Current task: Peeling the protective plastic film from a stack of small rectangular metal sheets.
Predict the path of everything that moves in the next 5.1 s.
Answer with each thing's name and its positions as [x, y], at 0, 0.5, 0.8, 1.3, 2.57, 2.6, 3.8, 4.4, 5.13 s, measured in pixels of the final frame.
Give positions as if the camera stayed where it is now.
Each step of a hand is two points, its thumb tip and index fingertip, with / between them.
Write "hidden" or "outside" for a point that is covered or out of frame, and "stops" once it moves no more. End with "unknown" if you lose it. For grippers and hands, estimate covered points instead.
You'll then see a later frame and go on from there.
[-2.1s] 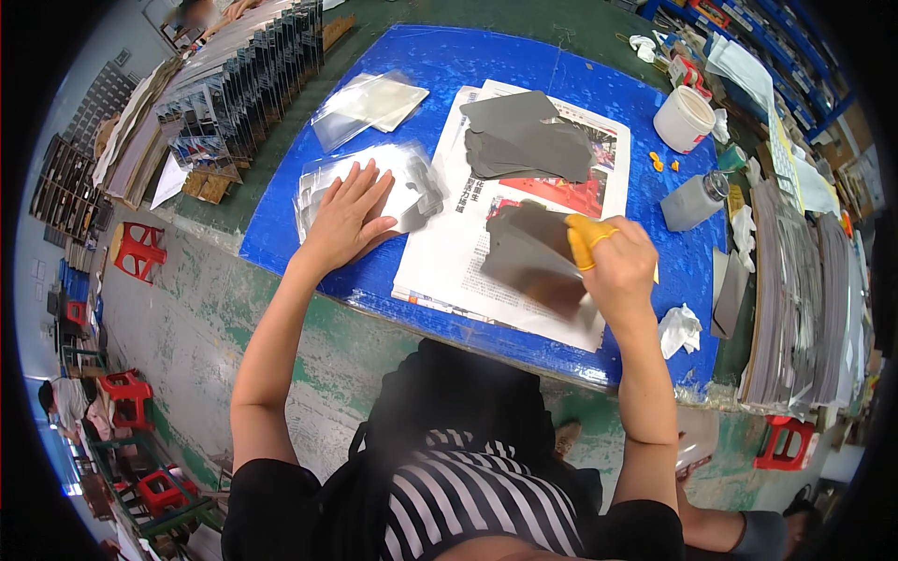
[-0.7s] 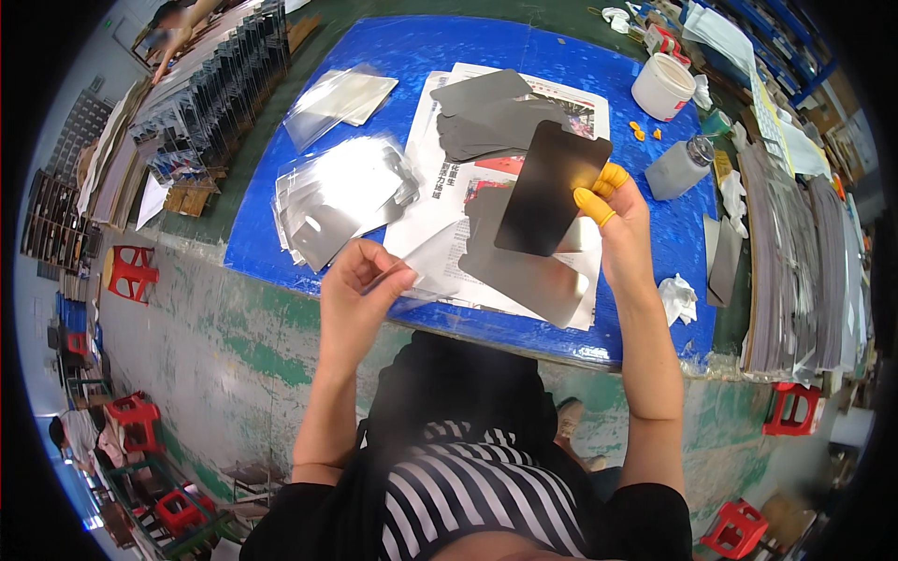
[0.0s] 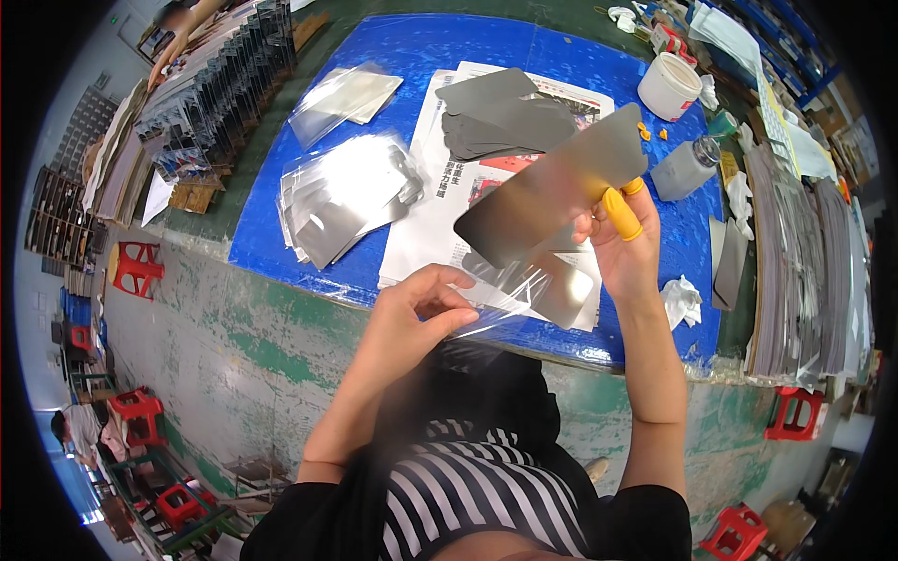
rectangular metal sheet: [553, 188] [543, 193] [542, 187] [495, 233] [346, 193] stops
clear plastic sleeve: [505, 295] [490, 292] [497, 291] [466, 286] [346, 193] stops
rectangular metal sheet: hidden hidden hidden hidden [516, 222] [516, 222] [515, 223] [504, 224] [554, 183]
clear plastic sleeve: hidden hidden hidden hidden hidden hidden [359, 88] [322, 66] [372, 131]
left hand: [471, 314]/[466, 287] [464, 308]/[457, 281] [460, 311]/[451, 283] [451, 293]/[438, 266] [366, 214]/[346, 167] [364, 214]/[345, 169] [338, 95]/[335, 92] [327, 63]/[313, 61] [384, 141]/[379, 132]
right hand: [617, 192]/[603, 172] [598, 197]/[589, 176] [599, 192]/[598, 170] [545, 228]/[551, 170] [515, 274]/[520, 261] [521, 269]/[527, 259] [533, 198]/[532, 189] [543, 214]/[547, 171] [598, 187]/[617, 137]

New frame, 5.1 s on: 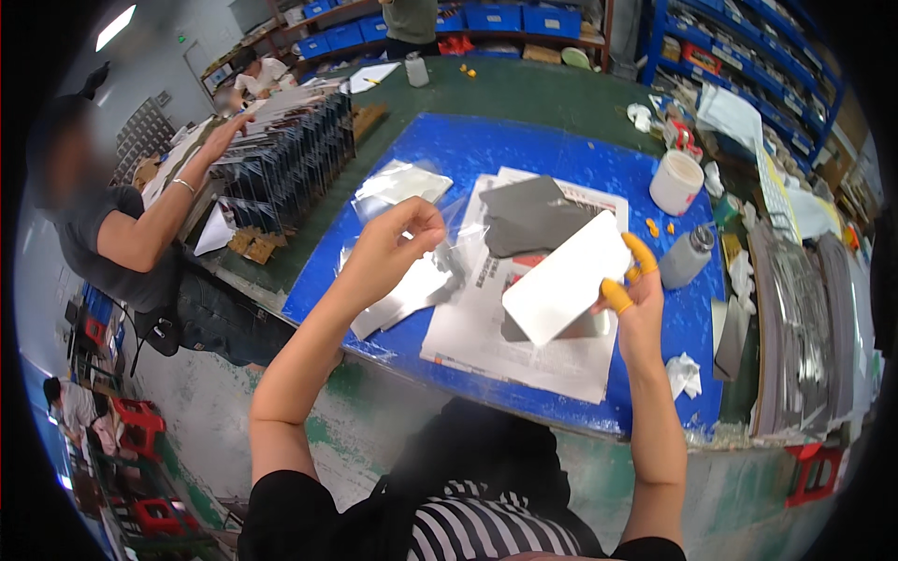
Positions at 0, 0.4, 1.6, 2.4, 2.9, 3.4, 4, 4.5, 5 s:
rectangular metal sheet: [568, 278] [608, 250] [500, 326] [397, 293] [411, 284] stops
clear plastic sleeve: [449, 236] [475, 320] [481, 336] [397, 293] [411, 284] stops
rectangular metal sheet: hidden hidden hidden [541, 315] [554, 312] [564, 290] [604, 329] [571, 290] [571, 288]
left hand: [441, 237]/[437, 229] [478, 320]/[481, 293] [496, 332]/[496, 295] [410, 282]/[413, 250] [430, 290]/[423, 252] [451, 257]/[452, 247] [538, 315]/[554, 321] [520, 306]/[524, 308] [440, 201]/[440, 189]
right hand: [605, 280]/[623, 237] [650, 264]/[666, 238] [559, 315]/[556, 299] [548, 342]/[553, 306] [563, 314]/[569, 298] [602, 275]/[593, 271] [621, 279]/[606, 286] [634, 266]/[589, 264] [597, 279]/[589, 277]

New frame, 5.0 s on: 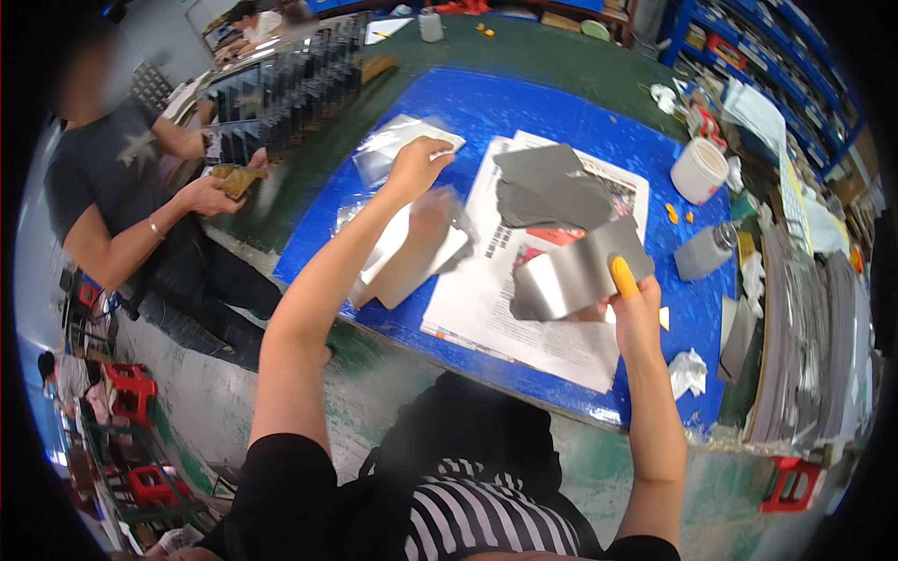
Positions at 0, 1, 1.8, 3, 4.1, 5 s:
rectangular metal sheet: [589, 268] [580, 278] [594, 263] [526, 325] [483, 355] [418, 252]
clear plastic sleeve: [421, 144] [407, 121] [431, 252] [469, 375] [477, 359] [418, 252]
left hand: [452, 160]/[453, 147] [411, 116]/[400, 115] [422, 279]/[422, 255] [484, 353]/[481, 328] [479, 335]/[487, 318] [422, 231]/[413, 191]
right hand: [619, 262]/[609, 259] [608, 273]/[599, 270] [635, 258]/[624, 247] [577, 297]/[576, 265] [536, 327]/[535, 309] [570, 322]/[580, 289]

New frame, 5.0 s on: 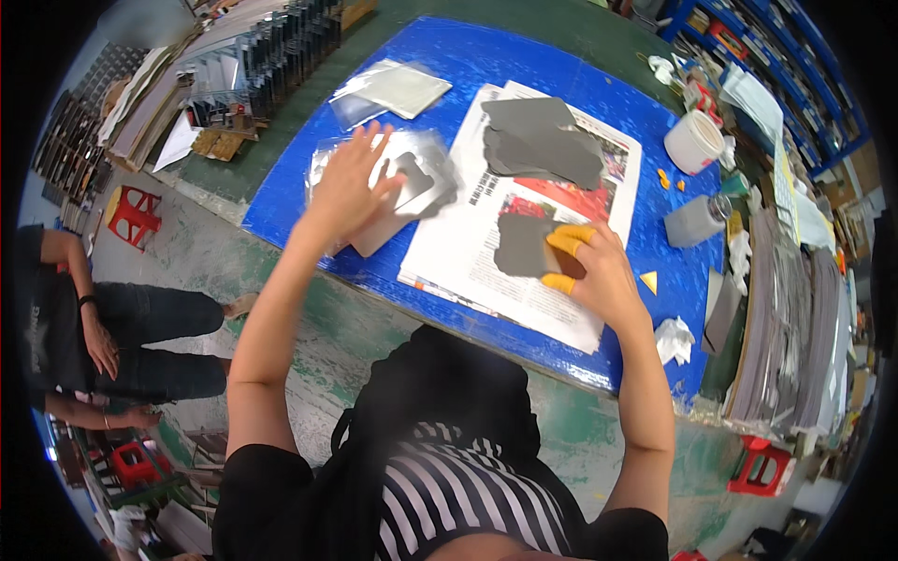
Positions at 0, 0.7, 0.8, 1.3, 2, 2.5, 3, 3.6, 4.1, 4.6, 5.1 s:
left hand: [397, 179]/[389, 138] [425, 260]/[419, 219] [422, 286]/[416, 251] [427, 331]/[430, 318] [483, 331]/[470, 325] [482, 379]/[463, 373] [475, 356]/[462, 354] [474, 353]/[464, 352] [475, 352]/[461, 353] [479, 357]/[463, 358] [478, 344]/[466, 342]
right hand: [551, 278]/[562, 245] [555, 284]/[560, 261] [558, 276]/[558, 258] [468, 407]/[460, 395] [519, 327]/[523, 307] [546, 336]/[550, 327] [537, 362]/[544, 354] [579, 330]/[587, 327] [590, 322]/[592, 315] [526, 368]/[545, 376] [522, 360]/[537, 361]

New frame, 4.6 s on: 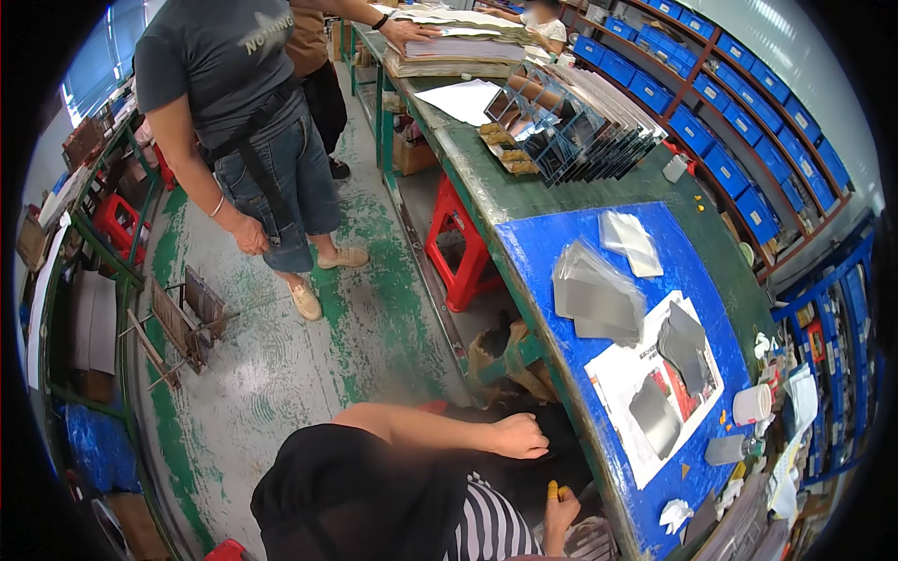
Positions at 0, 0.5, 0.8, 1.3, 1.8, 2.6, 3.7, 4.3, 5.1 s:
rectangular metal sheet: [655, 415] [655, 415] [655, 415] [655, 415] [655, 415] [655, 415] [655, 413] [679, 419] [669, 417]
left hand: [541, 452]/[528, 445] [543, 442]/[534, 436] [543, 443]/[555, 428] [531, 448]/[549, 431] [454, 396]/[460, 409] [433, 397]/[440, 420] [577, 412]/[587, 407] [594, 358]/[599, 351] [628, 241]/[620, 232]
right hand: [551, 482]/[557, 497] [549, 476]/[557, 483] [553, 488]/[566, 479] [545, 488]/[543, 472] [601, 487]/[589, 475] [671, 496]/[665, 460] [659, 434]/[668, 421] [697, 426]/[698, 416] [688, 420]/[687, 408]

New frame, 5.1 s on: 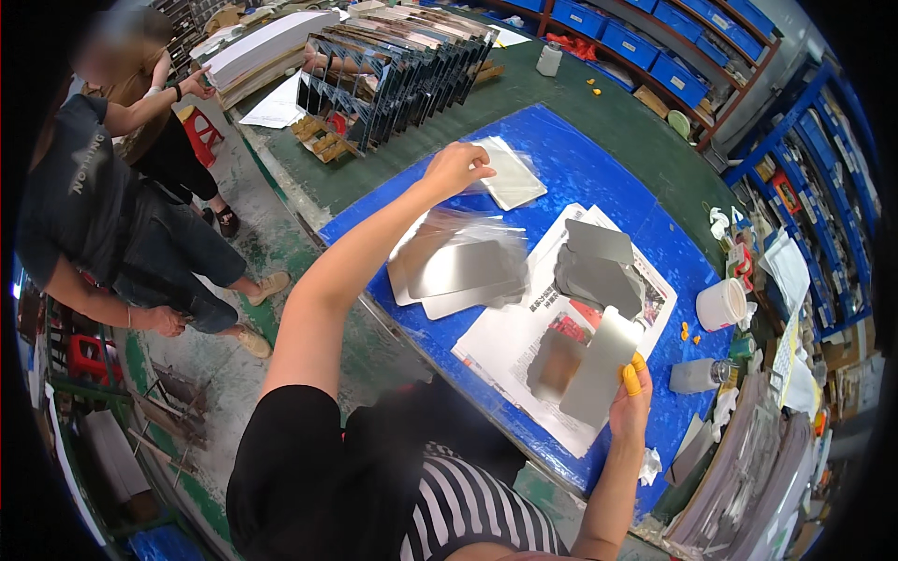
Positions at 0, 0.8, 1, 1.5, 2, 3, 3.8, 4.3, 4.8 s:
rectangular metal sheet: [602, 367] [597, 368] [598, 368] [605, 362] [622, 357] [647, 347] [640, 341] [629, 341] [638, 345]
clear plastic sleeve: [500, 171] [492, 167] [505, 147] [468, 207] [471, 269] [561, 377] [518, 399] [516, 396] [510, 399]
left hand: [494, 173]/[484, 165] [498, 174]/[497, 175] [495, 146]/[496, 142] [482, 223]/[480, 212] [454, 287]/[454, 270] [525, 379]/[533, 361] [514, 375]/[521, 356] stops
right hand: [629, 365]/[627, 348] [624, 367]/[622, 349] [622, 365]/[620, 346] [628, 367]/[630, 343] [645, 366]/[647, 341] [655, 369]/[662, 350] [647, 360]/[666, 346] [638, 363]/[660, 348] [643, 365]/[665, 353]

